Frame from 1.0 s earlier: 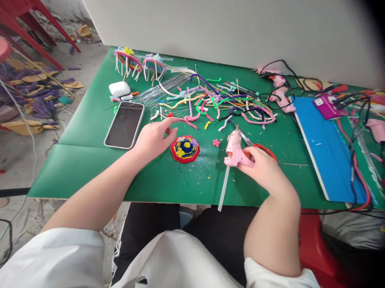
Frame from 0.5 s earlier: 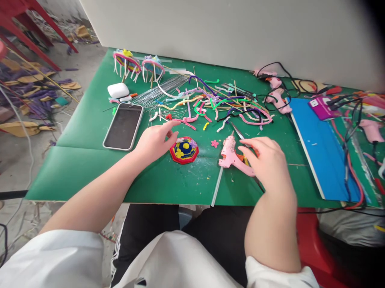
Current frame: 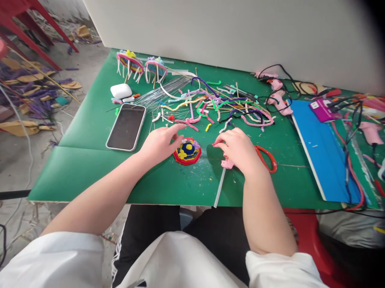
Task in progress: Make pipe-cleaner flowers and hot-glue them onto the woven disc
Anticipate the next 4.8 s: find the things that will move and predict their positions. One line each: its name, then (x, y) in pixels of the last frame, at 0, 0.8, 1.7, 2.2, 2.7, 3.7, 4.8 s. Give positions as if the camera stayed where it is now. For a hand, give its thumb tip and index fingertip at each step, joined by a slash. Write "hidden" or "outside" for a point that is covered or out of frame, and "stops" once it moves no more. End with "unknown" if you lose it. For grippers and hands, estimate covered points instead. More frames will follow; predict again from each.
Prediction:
pink hot glue gun: (228, 162) (228, 162) (228, 162) (228, 162) (228, 162) (228, 162) (234, 154)
red-rimmed woven disc: (188, 151) (188, 153) (188, 153) (189, 152) (191, 153) (196, 148) (193, 144)
small pink pipe-cleaner flower: (215, 145) (194, 155) (196, 153) (194, 153) (197, 155) hidden hidden
left hand: (183, 137)/(187, 127) (190, 166)/(200, 136) (190, 166)/(200, 136) (190, 167)/(200, 136) (189, 166)/(200, 130) (191, 134)/(200, 132) (192, 140)/(189, 142)
right hand: (216, 144)/(215, 148) (197, 152)/(196, 156) (200, 153)/(201, 152) (196, 154)/(197, 154) (217, 141)/(218, 143) (203, 142)/(201, 140) (232, 165)/(235, 155)

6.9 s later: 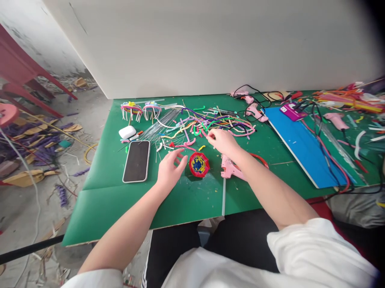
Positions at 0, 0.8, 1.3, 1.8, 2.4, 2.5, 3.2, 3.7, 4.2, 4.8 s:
short pink pipe-cleaner piece: (205, 134) (213, 172) (231, 191) (235, 186) (214, 173) (213, 172) (203, 173) (205, 175) (205, 173) (206, 172)
left hand: (186, 157)/(186, 151) (214, 176)/(213, 176) (231, 195)/(226, 195) (235, 190)/(233, 189) (214, 176)/(213, 176) (213, 174)/(211, 174) (204, 177)/(203, 179) (202, 177)/(204, 176) (205, 175)/(203, 173) (204, 176)/(205, 172)
right hand: (207, 140)/(207, 142) (215, 169)/(212, 171) (236, 192)/(233, 194) (242, 188)/(238, 190) (217, 173)/(216, 176) (214, 170)/(213, 173) (207, 174)/(204, 176) (208, 175)/(207, 177) stops

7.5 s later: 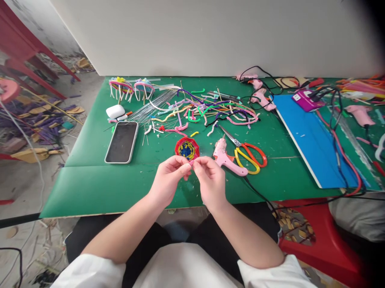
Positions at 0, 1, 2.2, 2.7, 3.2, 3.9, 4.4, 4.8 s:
pink hot glue gun: (223, 156) (223, 156) (223, 156) (221, 156) (220, 155) (211, 156) stops
short pink pipe-cleaner piece: (192, 163) (191, 163) (186, 162) (170, 145) (171, 151) stops
left hand: (192, 163)/(188, 167) (188, 167)/(189, 169) (186, 165)/(185, 162) (172, 149)/(170, 144) (169, 152)/(167, 152) stops
right hand: (194, 162)/(192, 166) (194, 165)/(192, 167) (191, 164)/(184, 164) (222, 165)/(225, 157) (227, 162)/(214, 164) (216, 161)/(207, 166) stops

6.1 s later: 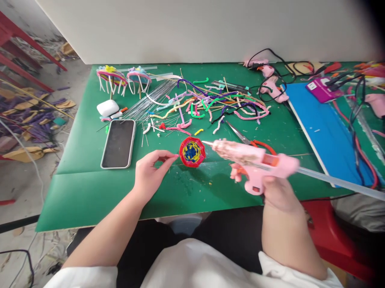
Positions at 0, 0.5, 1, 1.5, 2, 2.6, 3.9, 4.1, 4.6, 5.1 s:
pink hot glue gun: (253, 160) (219, 164) (248, 147) (233, 152) stops
red-rimmed woven disc: (192, 152) (192, 152) (192, 152) (192, 152) (192, 152) (192, 153) (193, 144) (194, 146) (190, 146) (186, 152)
short pink pipe-cleaner piece: (178, 156) (178, 157) (178, 156) (185, 157) (192, 150) (193, 150) hidden hidden (191, 145) hidden
left hand: (175, 158)/(173, 157) (175, 158)/(174, 158) (175, 158)/(175, 158) (184, 160)/(185, 159) (190, 154)/(190, 153) (187, 149)/(187, 141) (183, 148)/(183, 138) (185, 149)/(186, 139) (186, 147)/(184, 137) (189, 149)/(184, 142)
right hand: (266, 174)/(231, 157) (227, 169)/(215, 169) (245, 158)/(236, 154) (229, 160)/(228, 151) (197, 149)/(196, 154) (196, 148)/(197, 150) (195, 142)/(200, 125) (196, 142)/(200, 127) (196, 141)/(199, 129) (206, 132)/(201, 129)

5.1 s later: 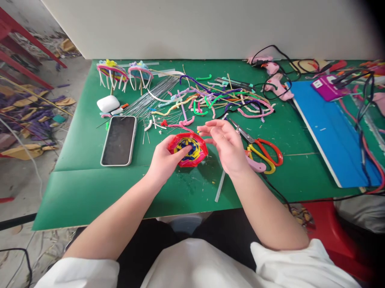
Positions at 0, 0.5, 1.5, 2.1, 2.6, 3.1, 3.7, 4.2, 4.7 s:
left hand: (192, 147)/(187, 139) (190, 147)/(185, 142) (188, 152)/(187, 148) (187, 150)/(184, 135) (190, 148)/(182, 130) (194, 155)/(195, 155) (140, 123)/(140, 126) (144, 123)/(144, 131) (143, 126)/(140, 108)
right hand: (211, 128)/(205, 125) (258, 109)/(246, 102) (254, 119)/(255, 133) (243, 143)/(241, 144) (231, 151)/(231, 147) (212, 152)/(203, 160) (229, 126)/(222, 128) (216, 100)/(213, 100) (217, 99)/(212, 89)

